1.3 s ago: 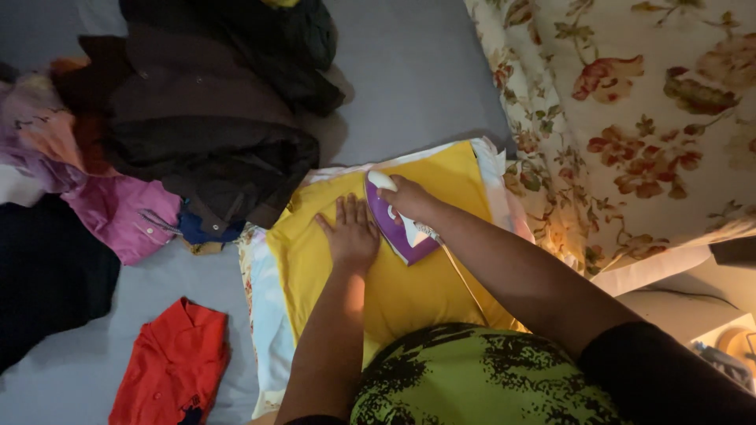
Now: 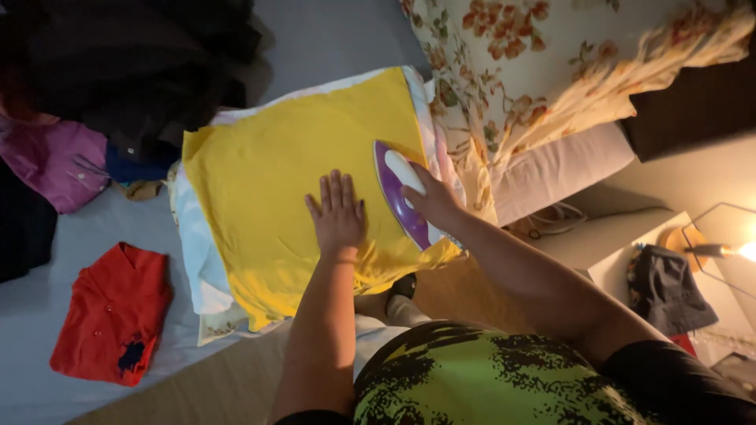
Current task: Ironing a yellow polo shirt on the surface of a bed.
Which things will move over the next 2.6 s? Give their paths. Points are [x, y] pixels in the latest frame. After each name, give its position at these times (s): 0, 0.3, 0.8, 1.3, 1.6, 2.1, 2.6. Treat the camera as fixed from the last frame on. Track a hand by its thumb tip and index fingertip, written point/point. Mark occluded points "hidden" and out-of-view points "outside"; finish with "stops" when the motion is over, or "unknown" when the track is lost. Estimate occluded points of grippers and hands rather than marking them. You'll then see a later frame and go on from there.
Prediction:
purple and white iron: [405, 194] [399, 203] [394, 207] [377, 216] [357, 240] [335, 214] [368, 225]
left hand: [362, 204]/[347, 177] [364, 209]/[358, 179] [348, 219]/[336, 191] [332, 236]/[323, 240] [328, 241]/[321, 252] [314, 250]/[318, 259] [347, 236]/[338, 222]
right hand: [402, 192]/[409, 166] [398, 209]/[397, 177] [394, 215]/[389, 185] [381, 222]/[382, 194] [362, 249]/[362, 223] [331, 214]/[336, 189] [373, 223]/[376, 193]

